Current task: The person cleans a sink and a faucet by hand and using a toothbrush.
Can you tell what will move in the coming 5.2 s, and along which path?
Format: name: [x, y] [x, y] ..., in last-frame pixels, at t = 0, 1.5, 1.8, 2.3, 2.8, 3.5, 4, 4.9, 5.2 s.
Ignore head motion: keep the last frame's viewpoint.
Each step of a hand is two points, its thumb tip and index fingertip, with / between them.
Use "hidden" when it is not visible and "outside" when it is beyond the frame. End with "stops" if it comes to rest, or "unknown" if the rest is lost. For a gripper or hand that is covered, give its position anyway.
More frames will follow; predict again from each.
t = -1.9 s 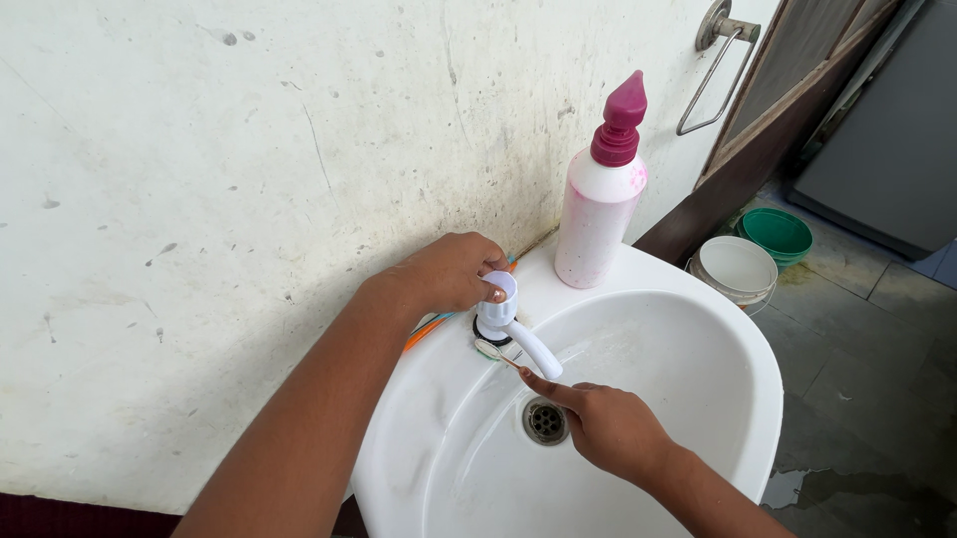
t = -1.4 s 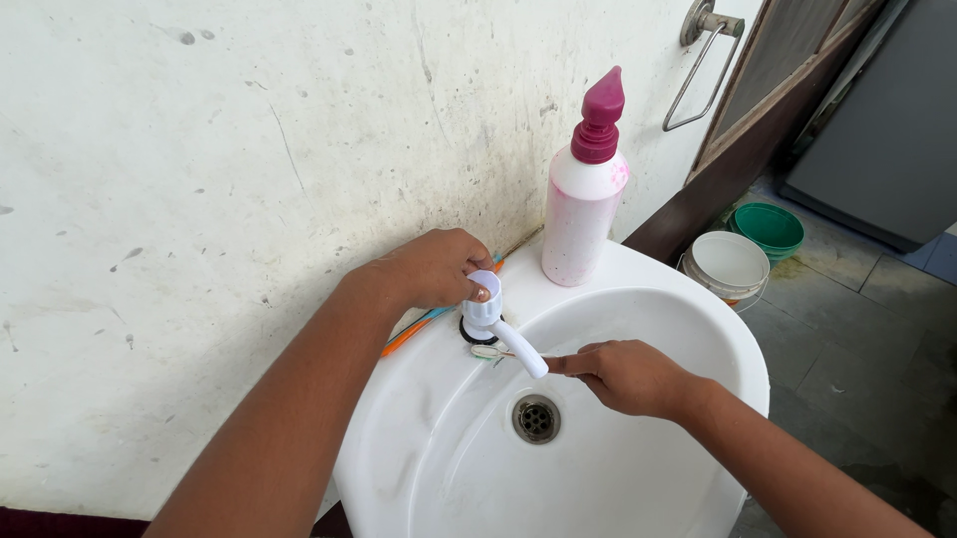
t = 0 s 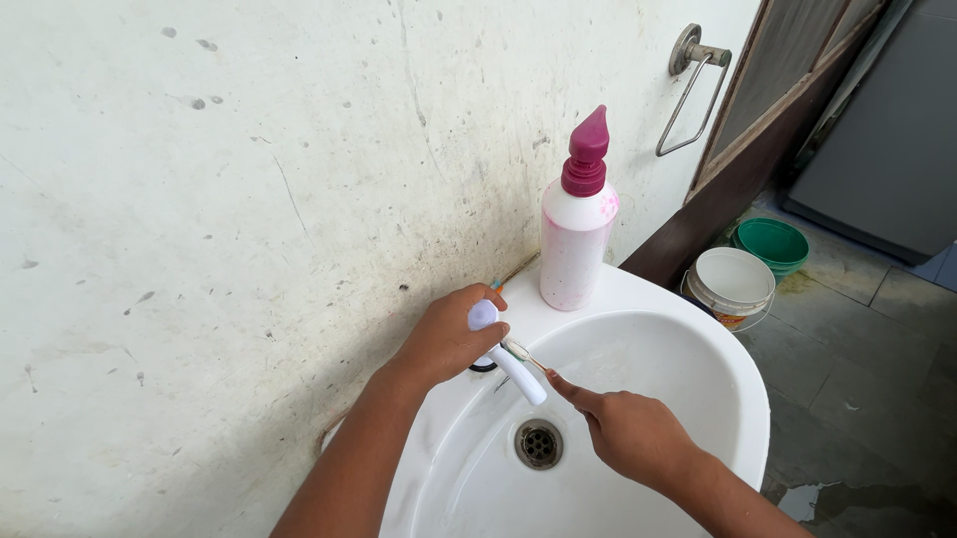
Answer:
white and blue toothbrush with green bristles: [541, 368] [529, 342] [536, 367] [529, 364] [532, 364] [534, 356] [540, 361] [469, 506] [472, 481]
right hand: [590, 411]/[549, 373] [568, 392]/[536, 347] [577, 420]/[545, 368] [566, 408]/[538, 367] [572, 408]/[542, 373] [567, 399]/[540, 361] [567, 403]/[545, 364] [470, 518]/[472, 511] [472, 509]/[476, 518]

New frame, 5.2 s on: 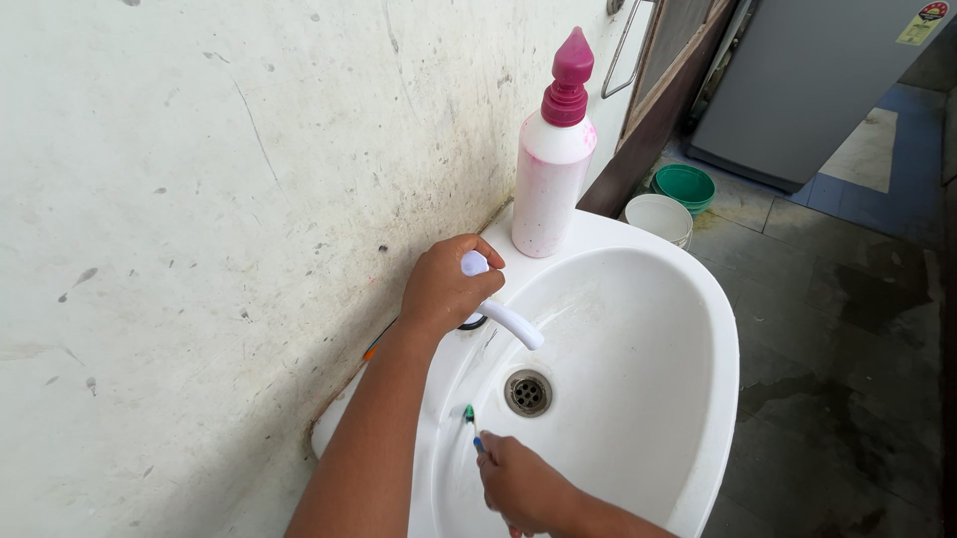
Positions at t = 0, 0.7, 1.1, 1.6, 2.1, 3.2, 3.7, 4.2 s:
white and blue toothbrush with green bristles: [477, 441] [492, 417] [512, 413] [490, 408] [468, 417] [477, 390] [467, 405] [464, 418]
right hand: [484, 466]/[487, 475] [491, 449]/[494, 441] [514, 427]/[502, 419] [485, 412]/[476, 403] [462, 423]/[462, 409] [467, 395]/[493, 385] [461, 421]/[488, 398] [449, 452]/[474, 410]

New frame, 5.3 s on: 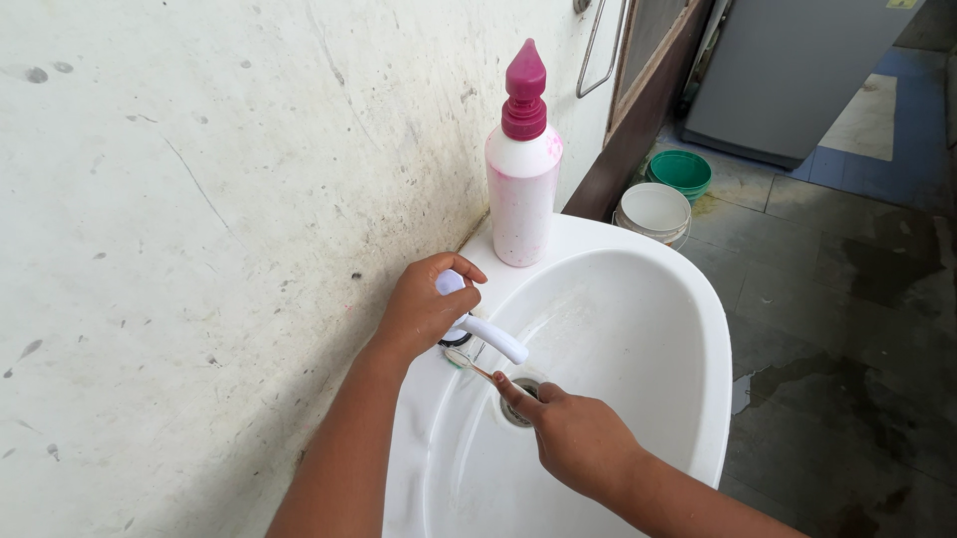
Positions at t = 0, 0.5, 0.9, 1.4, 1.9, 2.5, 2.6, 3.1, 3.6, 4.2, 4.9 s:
white and blue toothbrush with green bristles: [489, 377] [502, 377] [508, 377] [498, 404] [489, 416] [489, 420] [477, 441] [473, 443] [467, 505] [467, 479] [471, 500]
right hand: [555, 424]/[504, 384] [552, 415]/[510, 381] [553, 412]/[519, 382] [537, 424]/[506, 400] [506, 428]/[530, 443] [503, 422]/[531, 436] [497, 446]/[527, 447] [489, 445]/[515, 448] [477, 492]/[528, 499] [475, 479]/[532, 475] [479, 485]/[547, 492]

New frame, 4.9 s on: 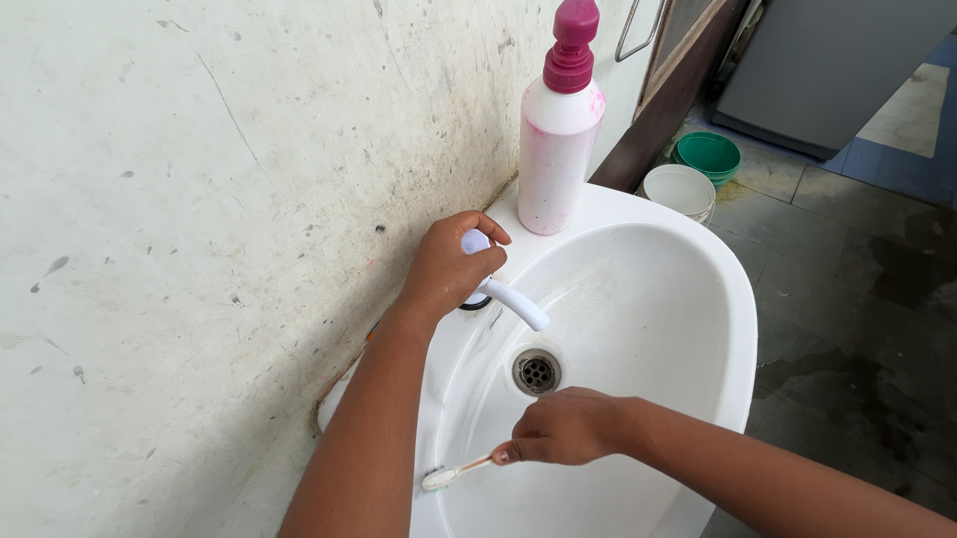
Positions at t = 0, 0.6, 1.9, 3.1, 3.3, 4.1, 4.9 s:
white and blue toothbrush with green bristles: [483, 462] [468, 433] [462, 417] [453, 432] [442, 399] [466, 419] [435, 396]
left hand: [497, 260]/[503, 248] [497, 263]/[504, 249] [520, 261]/[505, 249] stops
right hand: [492, 447]/[558, 460] [510, 457]/[469, 416] [546, 433]/[466, 403] [544, 453]/[456, 418] [527, 428]/[450, 383] [546, 447]/[466, 412] [522, 435]/[451, 378]

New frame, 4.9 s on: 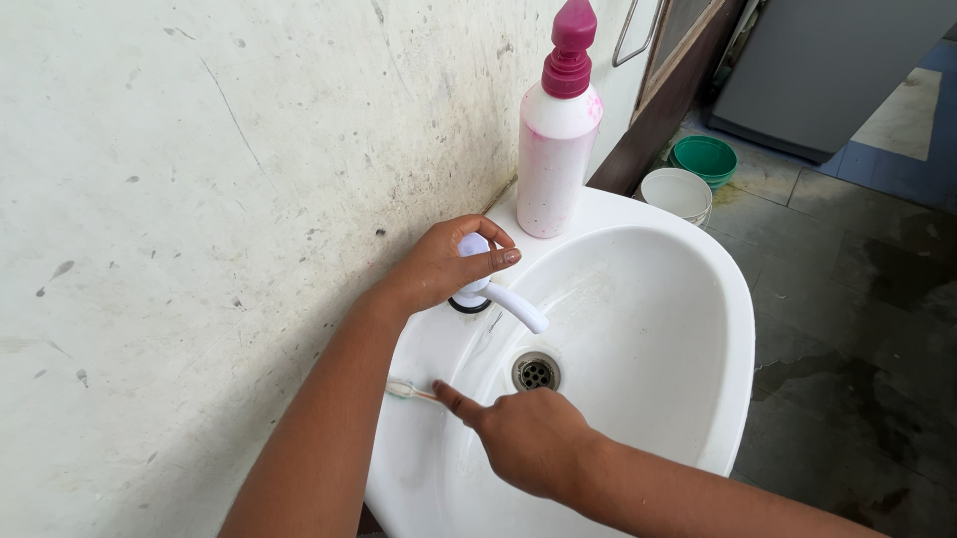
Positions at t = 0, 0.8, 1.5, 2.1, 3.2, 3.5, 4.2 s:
white and blue toothbrush with green bristles: [434, 398] [459, 438] [458, 395] [445, 392] [482, 356] [486, 379] [486, 390]
right hand: [521, 436]/[450, 380] [551, 457]/[464, 420] [542, 420]/[461, 383] [531, 422]/[451, 383] [538, 390]/[484, 355] [545, 411]/[493, 369] [542, 420]/[490, 386]

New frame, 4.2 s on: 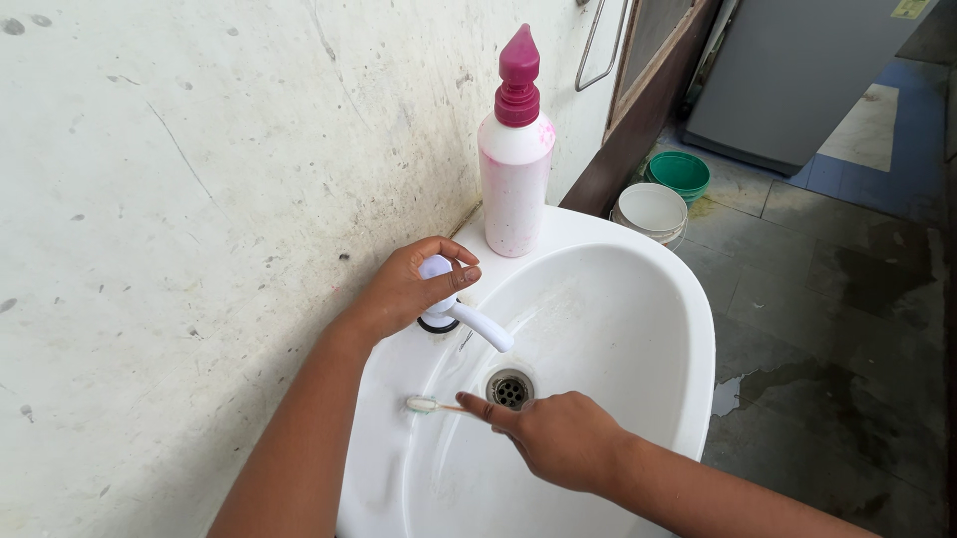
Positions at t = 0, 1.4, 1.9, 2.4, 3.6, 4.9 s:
white and blue toothbrush with green bristles: [458, 409] [513, 298] [622, 268] [620, 225] [615, 232] [599, 257]
left hand: [479, 276]/[470, 275] [455, 260]/[450, 255] [447, 260]/[441, 259] [441, 255]/[431, 253] stops
right hand: [513, 438]/[462, 405] [549, 327]/[541, 293] [640, 264]/[666, 270] [639, 222]/[647, 209] [652, 220]/[647, 222] [610, 256]/[627, 246]

